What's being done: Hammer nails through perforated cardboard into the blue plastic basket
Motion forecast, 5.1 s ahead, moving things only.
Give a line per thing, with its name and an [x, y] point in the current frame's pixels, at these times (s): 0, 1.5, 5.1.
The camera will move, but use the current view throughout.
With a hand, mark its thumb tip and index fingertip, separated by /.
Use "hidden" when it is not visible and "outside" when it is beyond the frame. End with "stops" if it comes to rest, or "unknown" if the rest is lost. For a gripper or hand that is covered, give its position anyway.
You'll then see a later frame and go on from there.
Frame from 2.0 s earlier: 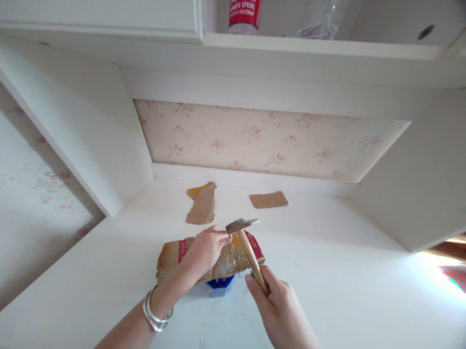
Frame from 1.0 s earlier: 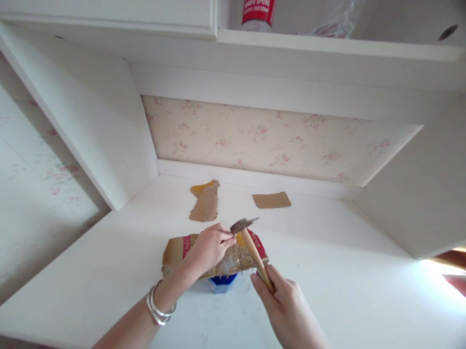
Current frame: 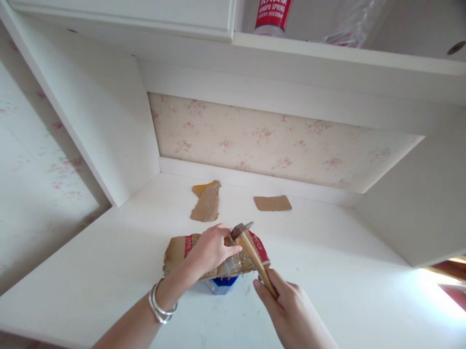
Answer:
wooden-handled hammer: [254, 256] [282, 256] [312, 283]
left hand: [240, 247]/[235, 244] [241, 244]/[237, 232] unknown
right hand: [256, 281]/[268, 299] [280, 281]/[285, 294] [271, 239]/[265, 255]

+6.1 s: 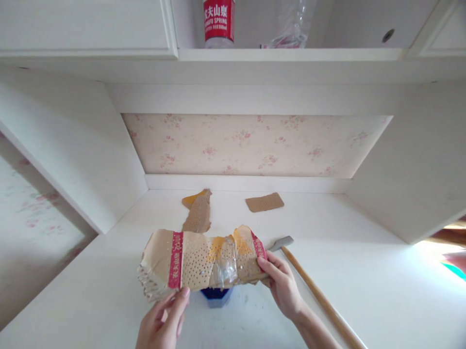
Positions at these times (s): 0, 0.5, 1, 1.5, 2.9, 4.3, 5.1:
perforated cardboard with red stripes: [205, 261] [220, 203] [219, 206] [217, 211] [220, 212] [221, 215] [199, 210]
right hand: [259, 255]/[259, 268] [259, 216]/[256, 224] [253, 217]/[246, 223] [251, 223]/[243, 222] [239, 232]/[232, 232] [241, 229]/[240, 235] [241, 236]/[238, 239]

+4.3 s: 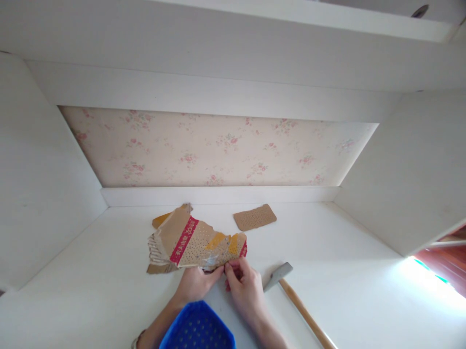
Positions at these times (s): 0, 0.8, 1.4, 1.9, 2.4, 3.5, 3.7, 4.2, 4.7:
perforated cardboard with red stripes: [202, 244] [172, 240] [183, 236] [203, 243] [212, 248] [187, 235] [181, 236] [199, 252] [190, 254]
left hand: [222, 267]/[221, 261] [207, 249]/[208, 252] [201, 244]/[203, 245] [212, 254]/[215, 257] [212, 253]/[206, 267] [203, 244]/[197, 265] [206, 247]/[206, 261] [221, 267]/[225, 256] [207, 252]/[204, 244]
right hand: [229, 264]/[227, 272] [229, 275]/[225, 280] [230, 270]/[225, 277] [225, 274]/[220, 265] [220, 276]/[212, 272] [231, 264]/[226, 267] [228, 266]/[228, 258] [228, 265]/[226, 268] [237, 266]/[233, 269]

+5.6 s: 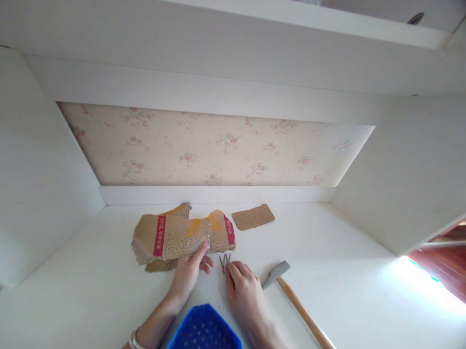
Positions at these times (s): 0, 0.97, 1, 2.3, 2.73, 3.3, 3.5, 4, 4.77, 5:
perforated cardboard with red stripes: [185, 236] [221, 253] [221, 253] [214, 256] [219, 262] [219, 261] [212, 254] [211, 250] [206, 246] [186, 235]
left hand: [210, 243]/[211, 258] [218, 256]/[222, 256] [217, 255]/[222, 254] [211, 250]/[216, 249] [219, 254]/[223, 249] [220, 253]/[223, 249] [213, 247]/[214, 240] [216, 249]/[216, 241] [210, 244]/[209, 239] [186, 235]/[182, 227]

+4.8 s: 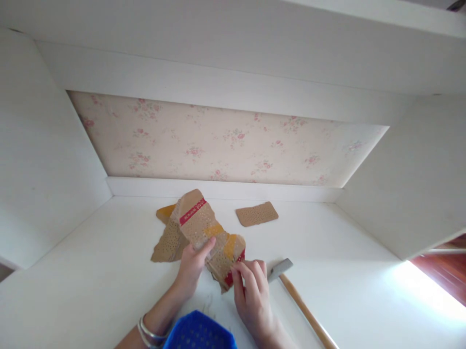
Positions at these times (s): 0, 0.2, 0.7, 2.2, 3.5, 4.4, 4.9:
perforated cardboard with red stripes: [210, 239] [191, 228] [195, 231] [228, 250] [196, 221] [210, 237] [233, 274]
left hand: [215, 238]/[213, 233] [190, 228]/[187, 221] [193, 228]/[193, 224] [224, 252]/[224, 240] [209, 237]/[203, 245] [201, 230]/[209, 228] [227, 254]/[232, 255]
right hand: [238, 271]/[231, 270] [243, 260]/[238, 259] [243, 271]/[226, 259] [230, 268]/[223, 256] [239, 268]/[232, 270] [235, 267]/[226, 262] unknown

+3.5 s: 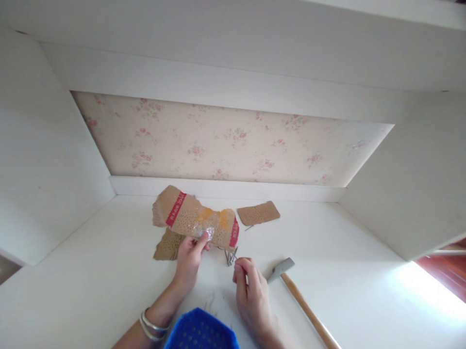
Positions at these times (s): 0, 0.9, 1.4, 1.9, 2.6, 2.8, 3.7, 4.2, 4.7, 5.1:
perforated cardboard with red stripes: [198, 220] [211, 236] [234, 272] [235, 278] [221, 256] [226, 258] [236, 278] [227, 253] [184, 250] [152, 234]
left hand: [211, 236]/[205, 243] [203, 229]/[211, 226] [229, 253]/[234, 254] [231, 257]/[236, 260] [217, 240]/[220, 242] [222, 246]/[218, 255] [233, 259]/[223, 269] [220, 240]/[217, 250] [179, 236]/[173, 238] [150, 220]/[146, 219]
right hand: [240, 266]/[233, 268] [236, 265]/[227, 261] unknown

